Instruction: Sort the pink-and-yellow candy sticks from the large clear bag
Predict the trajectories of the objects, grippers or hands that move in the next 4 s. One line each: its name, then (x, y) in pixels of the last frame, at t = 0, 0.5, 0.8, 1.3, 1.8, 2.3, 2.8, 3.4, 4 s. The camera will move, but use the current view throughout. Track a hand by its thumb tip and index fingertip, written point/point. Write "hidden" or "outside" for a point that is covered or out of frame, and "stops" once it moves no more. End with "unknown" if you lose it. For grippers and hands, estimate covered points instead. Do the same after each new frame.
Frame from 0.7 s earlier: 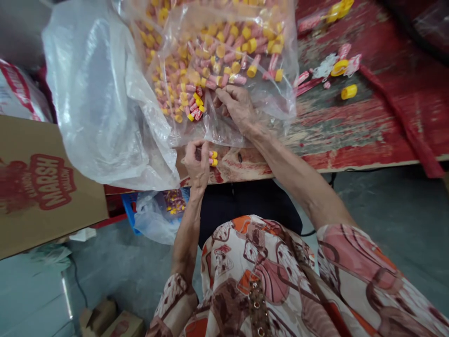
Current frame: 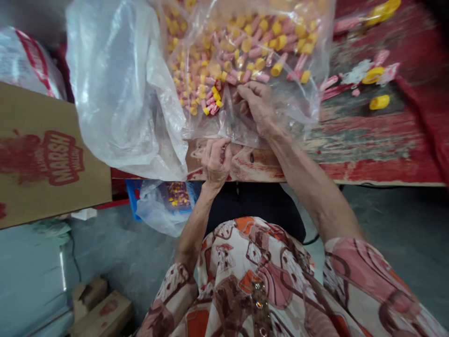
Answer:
left hand: (227, 144)/(229, 141) (229, 150)/(232, 147) (230, 147)/(233, 145) (235, 149)/(237, 148) (223, 148)/(229, 140) (223, 148)/(230, 142) (227, 147)/(222, 141) (231, 151)/(224, 135) (229, 153)/(215, 136)
right hand: (237, 87)/(235, 97) (239, 90)/(237, 99) (239, 91)/(237, 100) (238, 95)/(236, 101) (226, 88)/(231, 101) (230, 88)/(234, 95) (230, 85)/(236, 95) (236, 89)/(236, 92) (236, 88)/(235, 92)

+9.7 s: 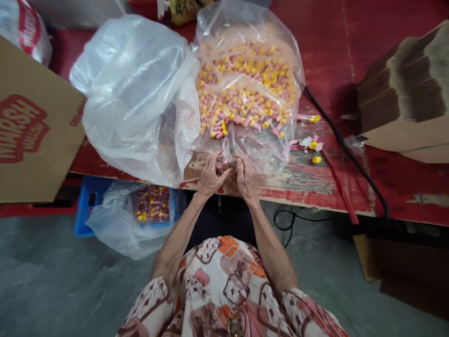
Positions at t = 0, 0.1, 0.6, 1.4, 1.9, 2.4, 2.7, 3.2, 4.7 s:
left hand: (230, 167)/(222, 151) (230, 167)/(220, 150) (228, 164)/(227, 156) (225, 165)/(224, 158) (227, 167)/(225, 161) (226, 165)/(224, 160) (227, 166)/(224, 160) (222, 158)/(222, 156) (225, 162)/(229, 158)

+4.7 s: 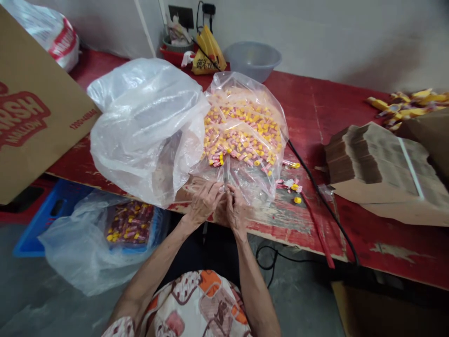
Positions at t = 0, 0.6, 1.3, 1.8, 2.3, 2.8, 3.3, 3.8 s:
left hand: (219, 191)/(223, 187) (219, 191)/(218, 187) (214, 192)/(216, 186) (220, 194)/(222, 186) (217, 193)/(224, 189) (214, 197)/(222, 193) (167, 209)/(171, 199) (222, 190)/(228, 186)
right hand: (229, 191)/(224, 186) (230, 192)/(226, 187) (227, 193)/(230, 186) (225, 191)/(229, 186) (223, 193)/(227, 190) (222, 193)/(226, 190) (221, 194)/(224, 190) (224, 199)/(226, 188)

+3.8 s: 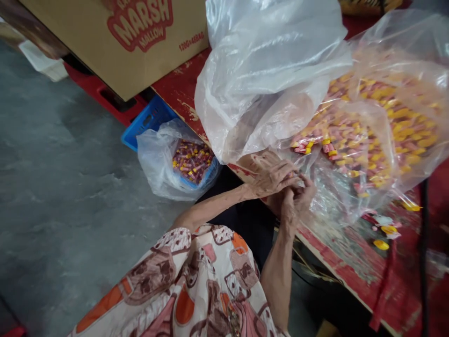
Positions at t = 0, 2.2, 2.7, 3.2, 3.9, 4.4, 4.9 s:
pink candy stick with yellow cap: hidden hidden hidden hidden (215, 158) (256, 167) (190, 161)

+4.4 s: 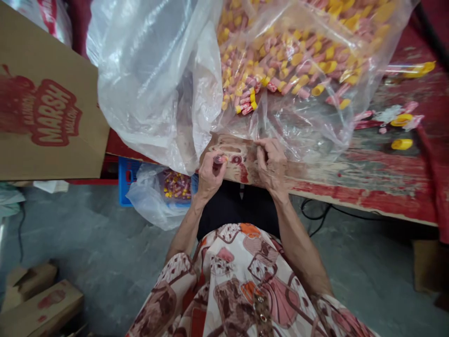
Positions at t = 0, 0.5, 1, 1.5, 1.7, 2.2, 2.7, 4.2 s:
pink candy stick with yellow cap: (219, 160) (166, 192) hidden hidden hidden hidden hidden hidden
pink candy stick with yellow cap: hidden hidden hidden hidden (255, 114) (250, 134) stops
left hand: (225, 160)/(224, 155) (170, 189)/(161, 184) (189, 102)/(190, 102) (200, 109)/(198, 111) (203, 111)/(199, 109) (192, 121)/(194, 110) (233, 134)/(229, 132) (239, 141)/(236, 138)
right hand: (261, 148)/(251, 145) (261, 150)/(253, 148) (260, 149)/(257, 145) (248, 100)/(255, 108) (254, 114)/(258, 120) (250, 131)/(253, 138) (257, 130)/(259, 137) (265, 133)/(257, 133)

